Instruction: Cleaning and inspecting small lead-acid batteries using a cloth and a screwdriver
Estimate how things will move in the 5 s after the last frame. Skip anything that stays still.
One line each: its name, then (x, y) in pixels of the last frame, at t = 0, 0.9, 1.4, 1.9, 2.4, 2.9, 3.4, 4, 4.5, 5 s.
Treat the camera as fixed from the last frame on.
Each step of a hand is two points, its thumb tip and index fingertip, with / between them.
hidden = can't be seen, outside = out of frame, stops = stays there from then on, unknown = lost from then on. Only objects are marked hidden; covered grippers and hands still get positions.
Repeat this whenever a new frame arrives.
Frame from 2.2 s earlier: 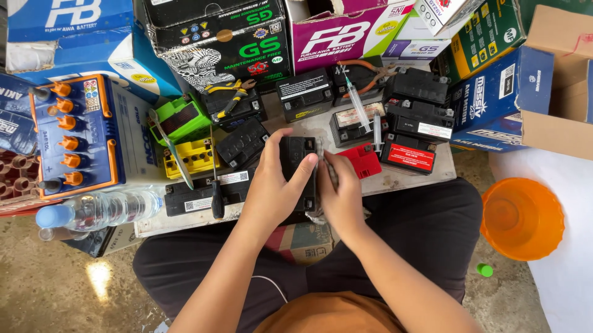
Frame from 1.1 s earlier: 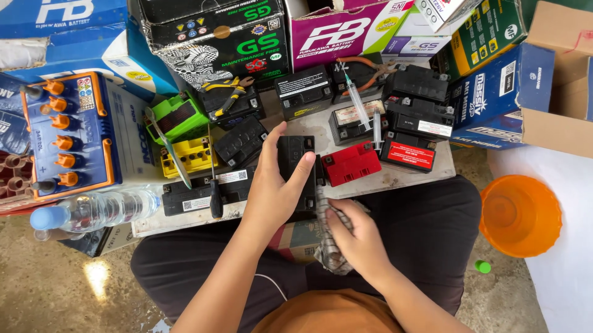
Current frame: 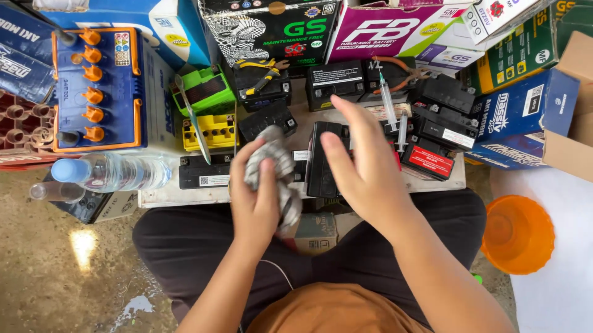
plain black battery: (325, 159) (311, 158) (308, 163) (303, 162) (308, 161) (315, 165) (321, 164) (324, 114) stops
checkered cloth: (275, 176) (296, 162) (296, 190) (295, 190) (296, 148) (281, 199) (288, 212) (292, 210) (295, 207) (298, 207)
left hand: (271, 166)/(263, 143) (301, 145)/(297, 127) (300, 175)/(297, 156) (298, 176)/(295, 159) (303, 134)/(298, 113) (286, 187)/(284, 162) (305, 213)/(288, 173) (306, 212)/(295, 178) (310, 211)/(301, 179) (313, 211)/(306, 178)
right hand: (326, 141)/(335, 101) (296, 142)/(314, 96) (308, 134)/(316, 98) (311, 131)/(320, 92) (315, 132)/(329, 89) (352, 171)/(304, 141) (338, 183)/(318, 148) (327, 140)/(328, 102) (323, 144)/(326, 109) (321, 147)/(323, 111)

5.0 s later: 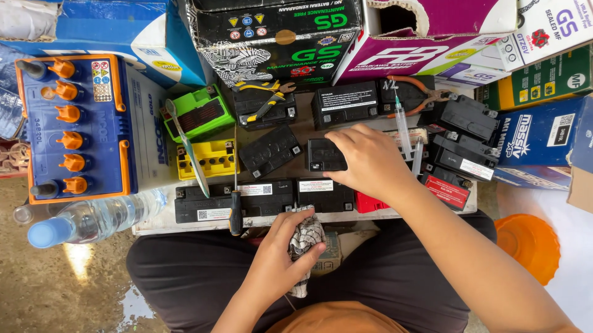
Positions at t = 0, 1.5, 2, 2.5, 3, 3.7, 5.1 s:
checkered cloth: (305, 245) (314, 230) (311, 232) (306, 251) (318, 260) (323, 256) (336, 228)
black battery with white instruction text: (347, 104) (347, 97) (355, 130) (349, 151) (351, 154) (348, 161) (348, 158)
left hand: (321, 249)/(313, 212) (327, 232)/(321, 198) (326, 231)/(315, 200) (298, 255)/(304, 207) (307, 271)/(316, 220) (316, 271)/(318, 220) (323, 194)/(330, 131)
right hand: (328, 173)/(331, 134) (353, 119)/(342, 72) (358, 161)/(352, 99) (350, 178)/(335, 115) (345, 179)/(336, 121) (344, 196)/(341, 118) (335, 257)/(334, 209)

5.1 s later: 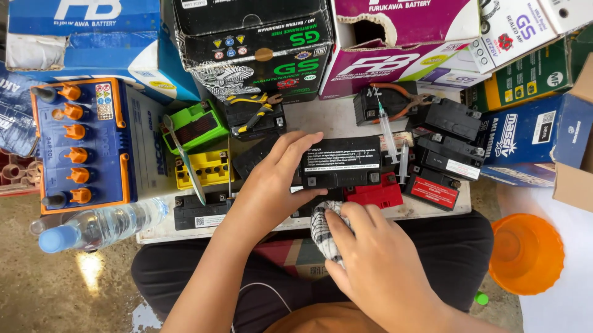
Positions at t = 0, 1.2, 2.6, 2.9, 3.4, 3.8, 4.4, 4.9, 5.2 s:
checkered cloth: (330, 229) (373, 178) (381, 191) (387, 190) (371, 189) (372, 188) stops
black battery with white instruction text: (340, 162) (350, 156) (355, 158) (356, 157) (360, 159) (359, 158) (368, 161) (348, 156) (345, 155)
left hand: (318, 197)/(321, 137) (346, 123)/(343, 116) (375, 126)/(347, 119) (372, 128)/(344, 122) (379, 127)/(352, 118) (382, 129)/(354, 119) (361, 162)/(369, 148) (384, 186)/(383, 155) (383, 191)/(380, 155)
right hand: (330, 257)/(327, 211) (366, 200)/(372, 166) (372, 199)/(380, 176) (381, 201)/(387, 176) (357, 205)/(361, 179) (356, 203)/(362, 178) (354, 201)/(363, 178) (353, 201)/(366, 183) (357, 200)/(366, 184)

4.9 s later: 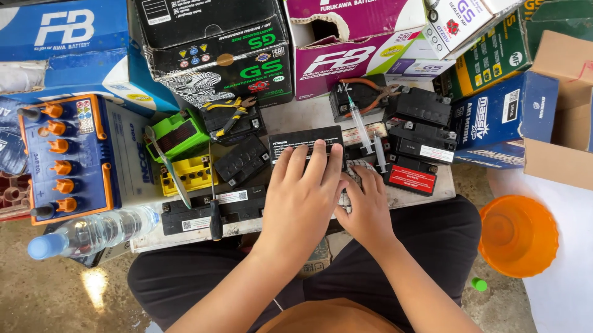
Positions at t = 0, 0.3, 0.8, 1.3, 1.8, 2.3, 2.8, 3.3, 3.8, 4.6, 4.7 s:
checkered cloth: (352, 180) (352, 180) (353, 181) (347, 186) (348, 183) (350, 184) (350, 184) (348, 185) (343, 188) stops
black battery with white instruction text: (307, 148) (305, 148) (305, 149) (314, 151) (321, 152) (324, 152) (322, 151) (317, 153) (316, 154) stops
left hand: (344, 173)/(338, 144) (347, 179)/(337, 145) (341, 183)/(338, 147) (324, 163)/(324, 125) (308, 157)/(343, 133) (315, 150)/(331, 145) (311, 168)/(328, 144) (283, 178)/(311, 154) (286, 167)/(304, 153) (294, 170)/(303, 154) (295, 170)/(303, 152)
right hand: (332, 195)/(341, 176) (335, 194)/(340, 177) (339, 194)/(339, 174) (331, 194)/(337, 173) (332, 193)/(338, 171) (333, 193)/(339, 171) (332, 193)/(338, 172) (332, 195)/(338, 172) (324, 203)/(342, 172) (335, 172)/(338, 151) (333, 168)/(335, 147)

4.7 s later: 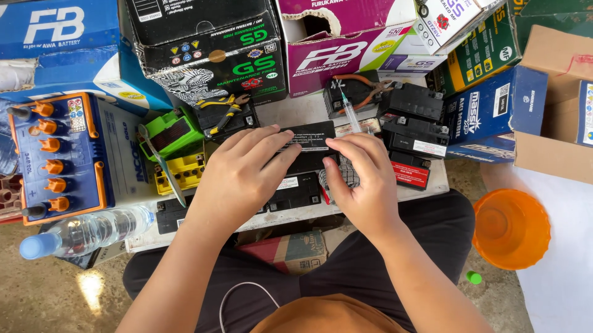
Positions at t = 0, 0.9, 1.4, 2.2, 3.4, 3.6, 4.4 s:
left hand: (289, 164)/(296, 146) (286, 159)/(295, 145) (289, 164)/(298, 147) (289, 169)/(300, 146) (291, 167)/(302, 142) (294, 165)/(304, 143) (298, 159)/(299, 134)
right hand: (326, 163)/(328, 141) (332, 151)/(327, 137) (338, 155)/(336, 139) (347, 157)/(335, 136) (343, 164)/(336, 140) (346, 161)/(335, 136) (341, 152)/(337, 137)

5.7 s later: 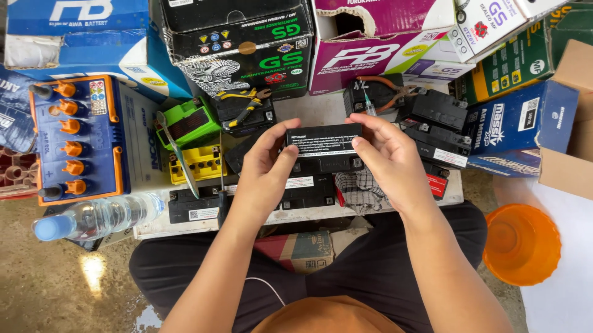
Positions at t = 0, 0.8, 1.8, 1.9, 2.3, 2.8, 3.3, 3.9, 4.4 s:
left hand: (293, 151)/(296, 123) (297, 156)/(292, 121) (290, 160)/(288, 120) (287, 158)/(288, 121) (294, 156)/(294, 124) (289, 156)/(294, 123) (293, 150)/(296, 124) (285, 147)/(300, 122) (301, 139)/(299, 124)
right hand: (353, 143)/(348, 115) (348, 140)/(355, 107) (322, 144)/(342, 111) (322, 145)/(342, 112) (324, 146)/(342, 114) (321, 146)/(339, 115) (322, 146)/(339, 115) (337, 134)/(335, 118) (353, 131)/(342, 109)

